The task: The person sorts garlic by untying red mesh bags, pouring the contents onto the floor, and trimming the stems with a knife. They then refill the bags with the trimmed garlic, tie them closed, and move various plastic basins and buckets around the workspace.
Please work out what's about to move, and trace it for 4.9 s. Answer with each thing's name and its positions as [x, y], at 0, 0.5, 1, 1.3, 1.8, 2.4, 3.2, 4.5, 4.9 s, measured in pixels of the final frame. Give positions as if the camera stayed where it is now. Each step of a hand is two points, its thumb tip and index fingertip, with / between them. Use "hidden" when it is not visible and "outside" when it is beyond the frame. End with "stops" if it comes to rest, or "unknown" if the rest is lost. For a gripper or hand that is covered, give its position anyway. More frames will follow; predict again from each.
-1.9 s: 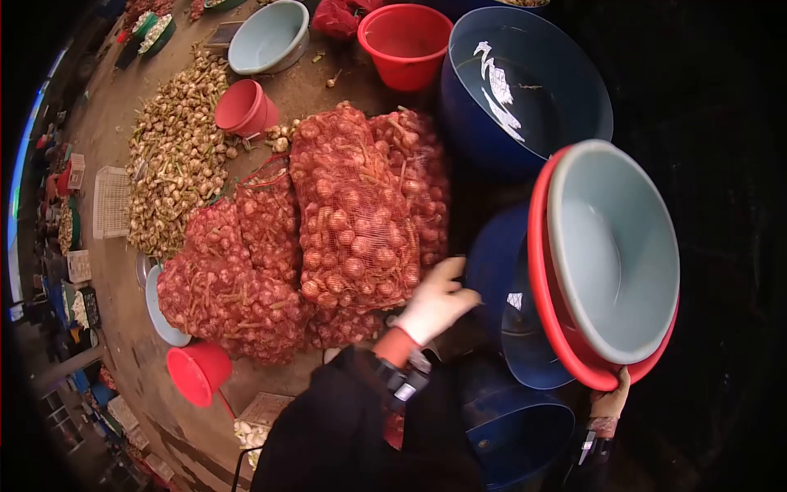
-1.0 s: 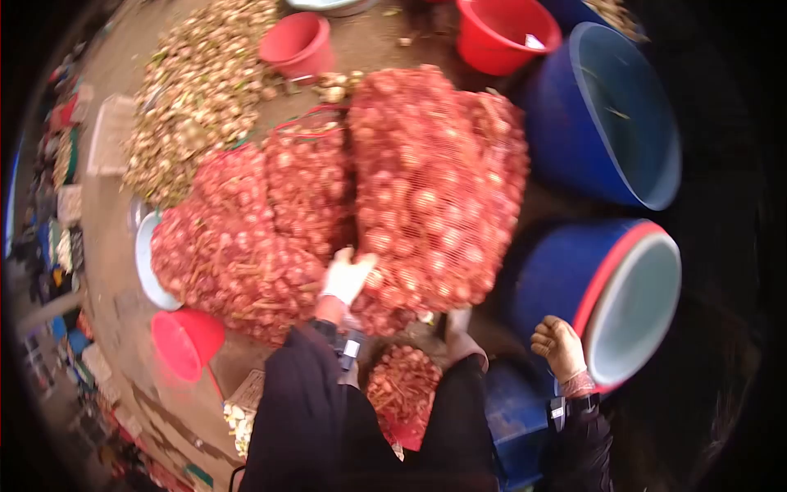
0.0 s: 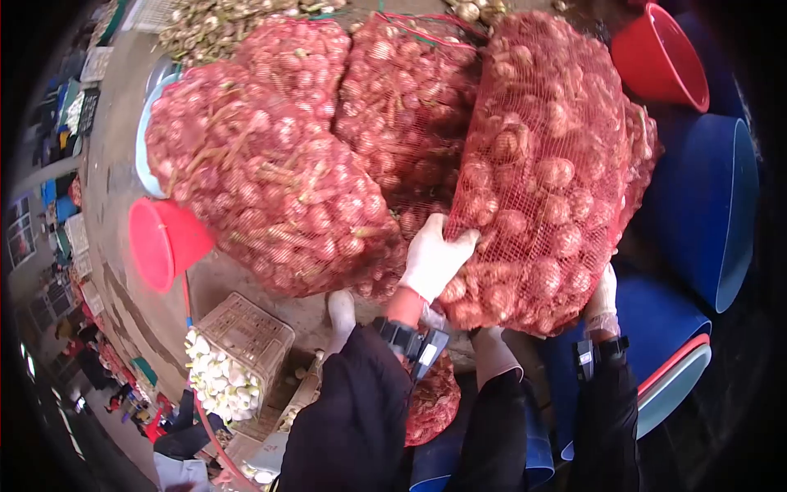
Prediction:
large red mesh garlic bag: [539, 178] [506, 187] [190, 309] [312, 191] [266, 174] [203, 194] [88, 123] [99, 126] [221, 109]
left hand: [474, 233]/[453, 228] [431, 238]/[425, 231] [103, 310]/[106, 281] [162, 284]/[151, 249] [186, 266]/[175, 242] [212, 297]/[189, 276] [163, 282]/[156, 259] [128, 231]/[127, 208] [181, 252]/[147, 213]
right hand: [605, 252]/[591, 246] [584, 255]/[573, 247] [299, 388]/[297, 383] [249, 345]/[252, 338] [522, 214]/[514, 218] [490, 82]/[476, 88] [80, 202]/[80, 163] [135, 133]/[139, 85] [326, 145]/[345, 115]

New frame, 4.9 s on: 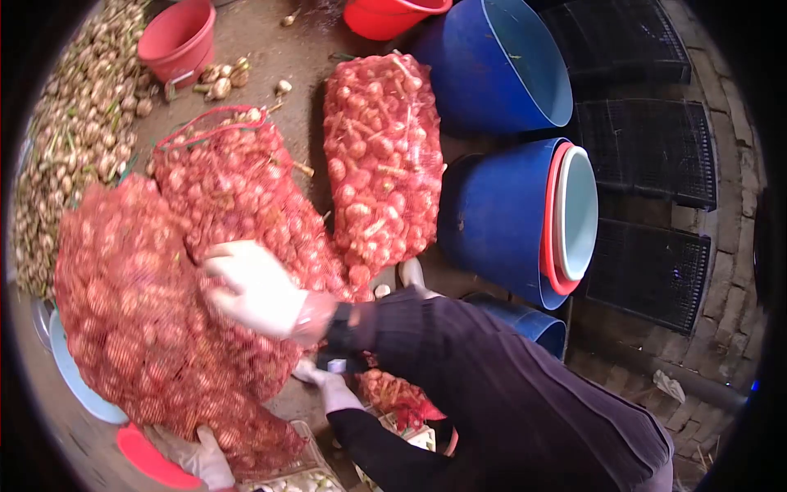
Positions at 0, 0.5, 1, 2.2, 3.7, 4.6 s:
large red mesh garlic bag: [141, 320] [126, 319] [141, 322] [144, 315] [178, 340] [178, 340]
red mesh bag with green tie: [382, 162] [384, 153] [380, 161] [386, 156] [487, 305] [484, 253]
left hand: [194, 431]/[151, 428] [179, 417]/[155, 434] [180, 409]/[130, 426] [164, 387]/[125, 402] [558, 343]/[565, 304] [549, 293]/[548, 274]
right hand: [221, 293]/[215, 268] [431, 123]/[433, 121] [399, 90]/[415, 80] [418, 132]/[427, 129] [478, 391]/[472, 375] [535, 328]/[527, 324]

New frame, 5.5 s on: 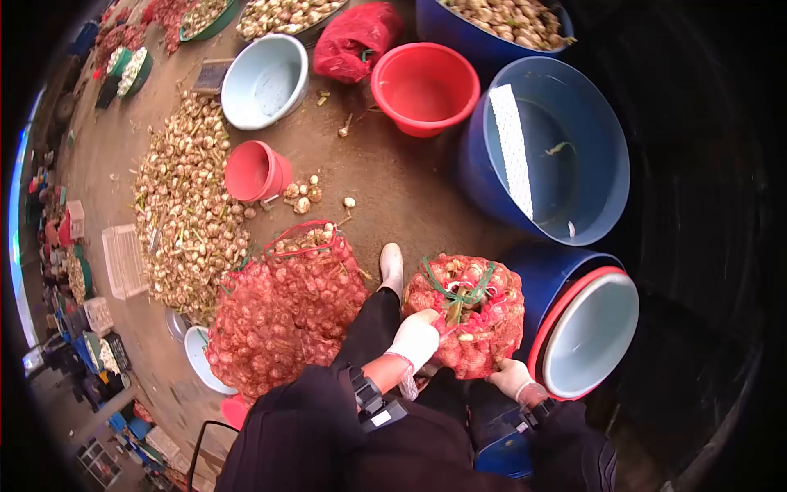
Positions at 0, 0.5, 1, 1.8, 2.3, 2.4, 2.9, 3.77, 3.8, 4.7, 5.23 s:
red mesh bag with green tie: [465, 315] [344, 265] [216, 290] [271, 299] [310, 301] [327, 304] [335, 310] [307, 280] [301, 280] [235, 284] [242, 266]
small pinkish-red bucket: [257, 172] [257, 172] [257, 172] [257, 172] [261, 170] [257, 172] [265, 151] [123, 205] [123, 205] [123, 205] hidden
left hand: [427, 333]/[440, 326] [279, 353]/[286, 329] [205, 406]/[196, 384] [288, 343]/[289, 359] [308, 360]/[318, 350] [328, 357]/[337, 347] [348, 351]/[355, 342] [333, 295]/[338, 320] [323, 300]/[332, 320] [281, 291]/[285, 298] [239, 260]/[234, 273]
right hand: [488, 379]/[495, 372] [436, 344]/[441, 329] [316, 310]/[310, 302] [249, 233]/[256, 230] [271, 144]/[274, 139] [262, 149]/[267, 144] [276, 120]/[277, 120] [140, 226]/[140, 238] [120, 239]/[122, 252] [197, 243]/[200, 257] [233, 206]/[240, 207]

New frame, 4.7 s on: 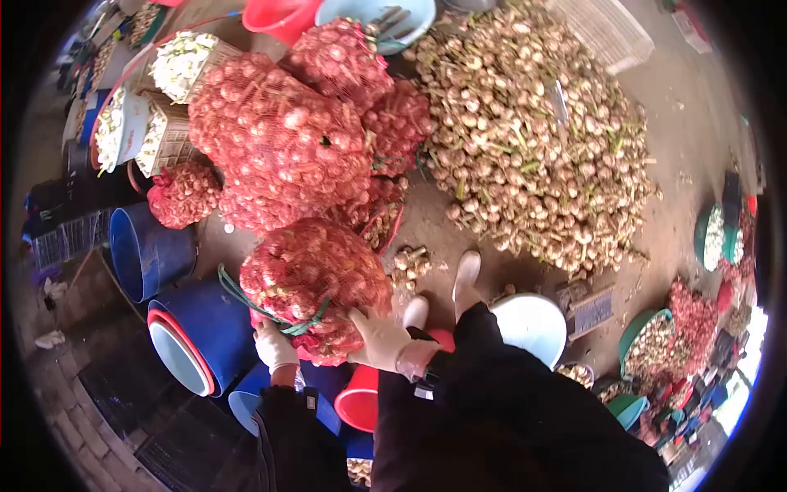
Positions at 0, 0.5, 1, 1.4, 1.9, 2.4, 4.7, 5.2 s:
red mesh bag with green tie: [315, 289] [334, 291] [424, 198] [474, 164] [463, 163] [439, 178] [426, 179] [392, 223]
broad-bladed knife: [561, 108] [561, 108] [561, 108] [561, 108] [559, 108] [529, 162] [585, 130] [585, 130]
left hand: [275, 329]/[270, 322] [310, 345]/[307, 328] [421, 213]/[422, 196] [472, 160]/[473, 149] [476, 156]/[472, 158] [483, 158]/[481, 162] [466, 200]/[457, 193] [348, 291]/[337, 287]
right hand: [348, 351]/[354, 311] [383, 339]/[387, 327] [492, 207]/[487, 207] [576, 142]/[575, 144] [561, 131]/[565, 132] [525, 164]/[527, 166] [539, 202]/[538, 199] [386, 304]/[391, 306]

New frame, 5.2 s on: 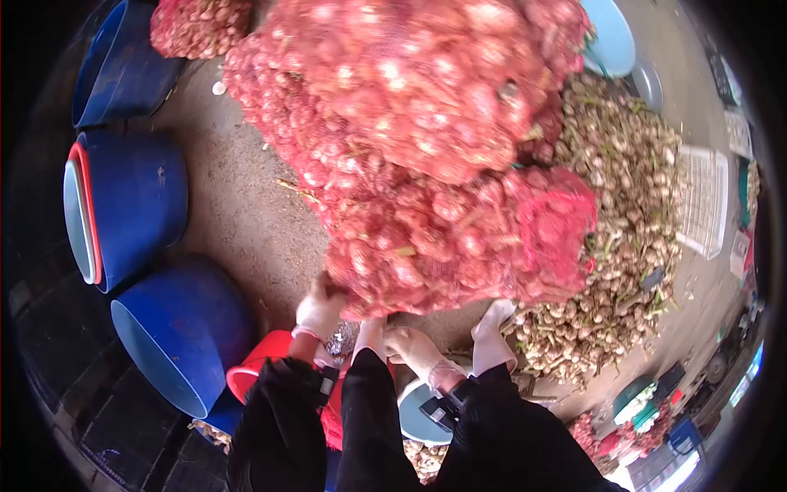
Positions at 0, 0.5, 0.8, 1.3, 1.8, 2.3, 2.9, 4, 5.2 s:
red mesh bag with green tie: [455, 244] [440, 254] [431, 254] [443, 281] [454, 296] [593, 432] [587, 382] [672, 480] hidden
left hand: [338, 292]/[322, 272] [375, 352]/[364, 331] [327, 292]/[330, 285] [366, 276]/[371, 271] [358, 324]/[374, 319] outside/[432, 457] [455, 437]/[450, 431] unknown
right hand: [383, 341]/[385, 344] [380, 338]/[379, 339] [369, 331]/[369, 329] [426, 390]/[425, 389] [499, 423]/[483, 408] outside [612, 462]/[599, 467] outside/[660, 490] unknown

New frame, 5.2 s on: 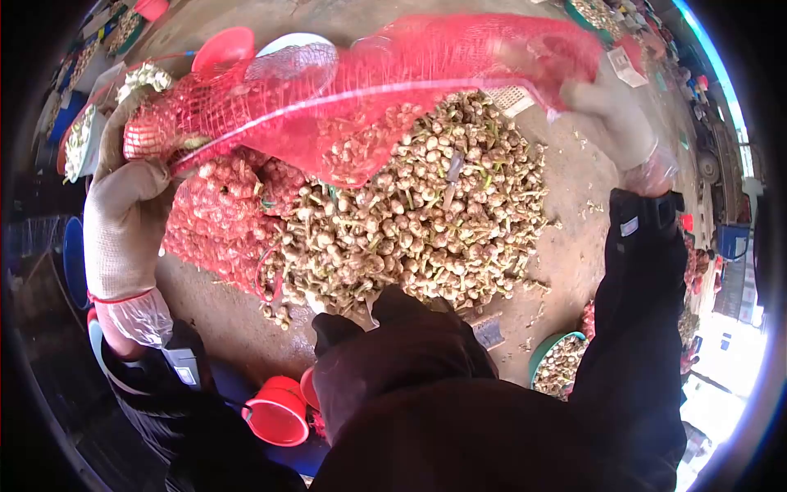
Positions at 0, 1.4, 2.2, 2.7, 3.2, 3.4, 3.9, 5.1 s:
red mesh bag with green tie: [357, 98] [132, 222] [155, 353] [181, 359] [159, 365] [155, 363] [135, 349] [184, 359]
left hand: [147, 166]/[154, 93] [54, 315]/[52, 300] [148, 475]/[143, 455] [166, 443]/[157, 436] [122, 453]/[123, 443] [126, 487]/[122, 475] [125, 418]/[115, 411] [178, 355]/[180, 344]
right hand: [566, 98]/[541, 69] outside [211, 341]/[206, 336] [238, 256]/[232, 248] [289, 272]/[271, 253] [284, 223]/[275, 212] [187, 252]/[204, 227] [195, 358]/[190, 335]

